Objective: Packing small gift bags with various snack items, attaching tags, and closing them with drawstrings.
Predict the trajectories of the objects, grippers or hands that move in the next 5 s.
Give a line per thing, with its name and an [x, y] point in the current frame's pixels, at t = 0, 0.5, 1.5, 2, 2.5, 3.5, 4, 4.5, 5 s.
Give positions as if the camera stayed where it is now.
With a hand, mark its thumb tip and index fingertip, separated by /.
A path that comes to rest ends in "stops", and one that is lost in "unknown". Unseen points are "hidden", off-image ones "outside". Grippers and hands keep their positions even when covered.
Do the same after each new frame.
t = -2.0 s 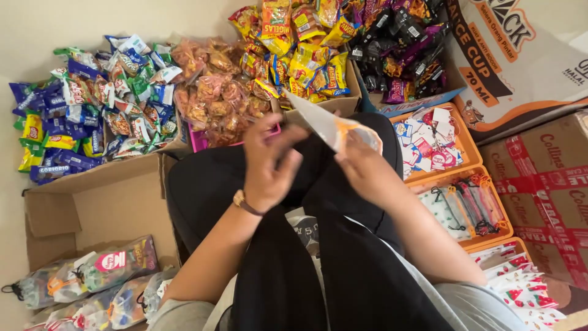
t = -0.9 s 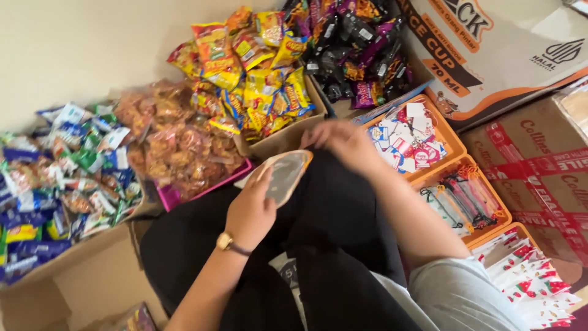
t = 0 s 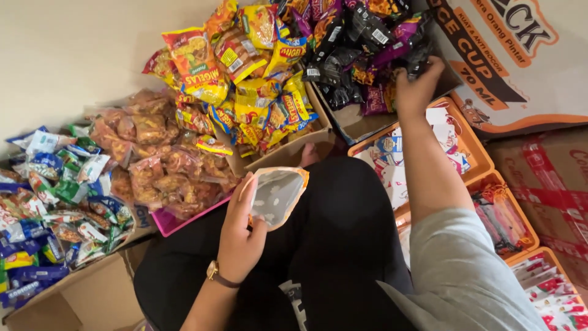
frosted daisy-print drawstring bag: [277, 196] [271, 224] outside [246, 330] [256, 304] [235, 272] [219, 239] [221, 218] [215, 222]
black snack packet: [418, 60] [428, 103] outside hidden hidden [226, 276] [213, 237] [213, 213] [205, 217]
yellow snack packet: [255, 99] [255, 99] [255, 99] [255, 99] [255, 99] [255, 99] [255, 99] [253, 108] [212, 148]
left hand: [256, 217]/[255, 178] [249, 244]/[245, 207] outside outside outside/[294, 319] [213, 291]/[204, 252] [203, 262]/[190, 223] [205, 241]/[197, 199] [196, 243]/[191, 204]
right hand: [405, 68]/[426, 58] [449, 119]/[491, 88] outside outside [275, 315]/[271, 296] [265, 266]/[260, 256] [266, 112]/[270, 112] [256, 111]/[273, 105] [222, 163]/[217, 126]

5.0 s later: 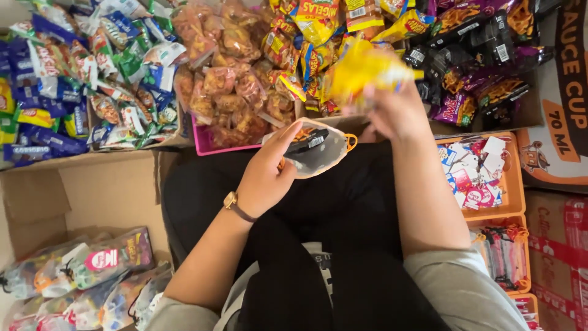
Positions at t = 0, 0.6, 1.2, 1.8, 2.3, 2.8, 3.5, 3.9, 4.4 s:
frosted daisy-print drawstring bag: [314, 149] [283, 218] [285, 223] [288, 210] [275, 236] [247, 247] [258, 205] [254, 170] [243, 158]
black snack packet: [308, 141] [293, 216] hidden hidden hidden [250, 239] [261, 195] [255, 161] [245, 148]
yellow snack packet: [366, 74] [297, 252] [307, 244] [294, 235] [247, 282] [240, 292] [246, 239] [233, 194] [214, 173]
white, green and red snack packet: hidden hidden hidden hidden hidden hidden hidden [123, 122] [120, 105]
left hand: [284, 162]/[301, 122] [270, 237]/[297, 198] [254, 258]/[200, 205] [266, 233]/[244, 197] [255, 250]/[260, 229] [231, 264]/[243, 230] [241, 224]/[248, 194] [180, 150]/[144, 135] [154, 110]/[130, 98]
right hand: [366, 92]/[369, 55] [312, 259]/[298, 216] [324, 219]/[325, 196] [324, 201]/[327, 195] [277, 245]/[268, 235] [258, 284]/[265, 265] [280, 224]/[266, 184] [276, 191]/[273, 144] [261, 178]/[258, 131]

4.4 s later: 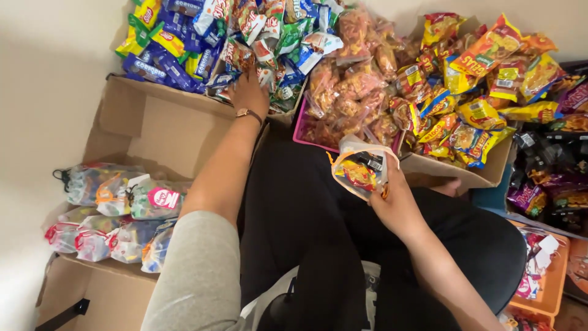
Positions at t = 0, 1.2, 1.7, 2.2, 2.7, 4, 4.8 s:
frosted daisy-print drawstring bag: [363, 168] [369, 212] [372, 231] [373, 225] [361, 202] [301, 145] [299, 167]
yellow snack packet: [356, 174] hidden [374, 248] [372, 240] [359, 215] hidden hidden
white, green and red snack packet: [246, 70] [376, 241] [377, 245] [376, 235] [358, 210] [285, 138] [293, 167]
blue cookie packet: hidden hidden hidden hidden [186, 117] [181, 74] [249, 164]
left hand: [267, 86]/[252, 67] [363, 209]/[362, 210] [366, 264]/[384, 229] [357, 246]/[364, 224] [327, 215]/[323, 199] [188, 81]/[191, 75] [223, 168]/[220, 159]
right hand: [376, 194]/[389, 151] [371, 246]/[382, 199] [385, 253]/[388, 214] [393, 247]/[396, 205] [384, 222]/[390, 182] [318, 164]/[322, 121] [315, 193]/[323, 147]

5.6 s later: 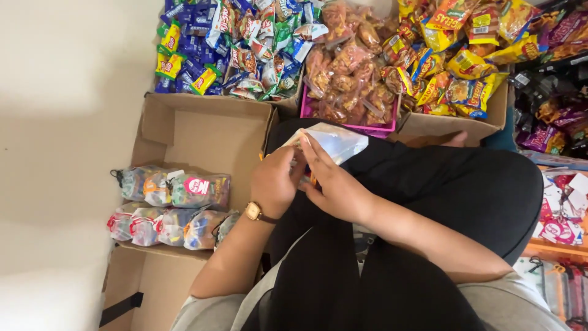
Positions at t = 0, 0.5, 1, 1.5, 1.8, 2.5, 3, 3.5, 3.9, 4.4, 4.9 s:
frosted daisy-print drawstring bag: [331, 145] [308, 174] [311, 187] [307, 183] [308, 182] [301, 184] [306, 180] [311, 185] [308, 184] [308, 174] [364, 176]
white, green and red snack packet: [295, 147] [294, 173] hidden hidden hidden hidden hidden hidden hidden hidden hidden
blue cookie packet: [306, 160] [319, 170] hidden hidden hidden hidden hidden hidden hidden hidden hidden
left hand: [305, 159]/[302, 160] [295, 183]/[287, 167] [289, 180]/[290, 179] [278, 176]/[281, 172] [275, 178]/[275, 174] [235, 188]/[237, 174] [294, 175]/[286, 137] [302, 174]/[293, 177] [290, 168]/[289, 172] [286, 161]/[286, 157] [344, 156]/[343, 155]
right hand: [305, 187]/[302, 136] [328, 173]/[322, 138] [325, 186]/[318, 181] [345, 164]/[340, 158] [343, 166]/[339, 160] [376, 148]/[371, 150] [340, 188]/[340, 196] [320, 175]/[320, 168] [323, 168]/[323, 171] [371, 155]/[366, 158] [529, 152]/[518, 149]

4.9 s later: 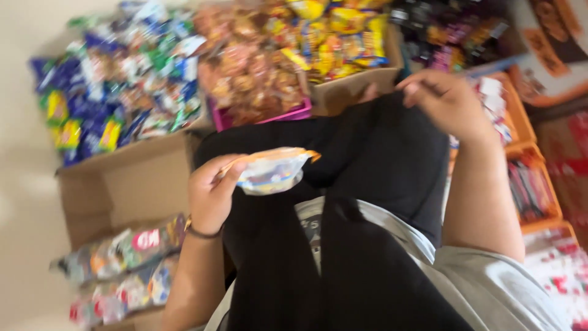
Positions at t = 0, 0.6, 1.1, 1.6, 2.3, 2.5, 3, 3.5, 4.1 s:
frosted daisy-print drawstring bag: [272, 171] [390, 153] [420, 148] [423, 146] [423, 147] [413, 149] [406, 156] [403, 159] [391, 156]
pink gift tag: hidden hidden hidden [458, 134] [479, 131] [464, 139] [462, 157] [449, 164] [450, 154]
left hand: [241, 162]/[245, 159] [355, 150]/[351, 155] [396, 143]/[389, 151] [399, 139]/[393, 146] [393, 144]/[393, 147] [385, 147]/[388, 148] [378, 156]/[379, 151] [366, 161]/[365, 145] [312, 155]/[316, 143]
right hand: [409, 86]/[401, 86] [513, 132]/[499, 127] [455, 153]/[445, 150] [461, 139]/[461, 141] [494, 134]/[480, 107] [480, 144]/[463, 115] [467, 139]/[472, 132] [481, 135]/[486, 126] [511, 120]/[527, 114]

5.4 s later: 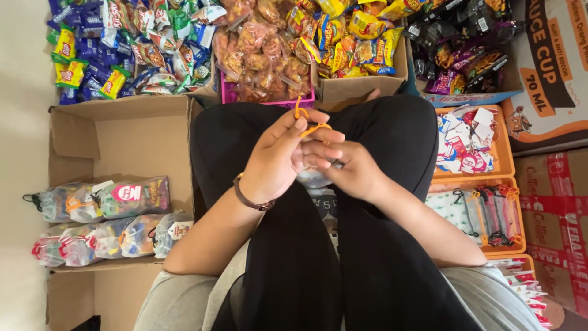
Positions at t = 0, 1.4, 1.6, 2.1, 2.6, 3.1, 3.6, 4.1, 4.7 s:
frosted daisy-print drawstring bag: [314, 172] [326, 146] [305, 155] [307, 152] [324, 158] [331, 168] [306, 153] [298, 157] [278, 163]
pink gift tag: hidden hidden hidden hidden hidden [347, 147] [351, 132] [320, 161] [298, 161]
left hand: [303, 119]/[325, 117] [311, 131]/[318, 120] [295, 112]/[294, 94] [308, 153]/[303, 113] [331, 181]/[343, 167] [321, 164]/[340, 141] [297, 143]/[313, 116] [287, 147]/[297, 111] [274, 169]/[264, 146]
right hand: [308, 162]/[309, 157] [325, 152]/[326, 154] [322, 162]/[320, 162] [319, 162]/[311, 161] [336, 147]/[337, 115] [350, 114]/[368, 60] [355, 131]/[357, 98] [304, 186]/[304, 113] [302, 187]/[289, 119]

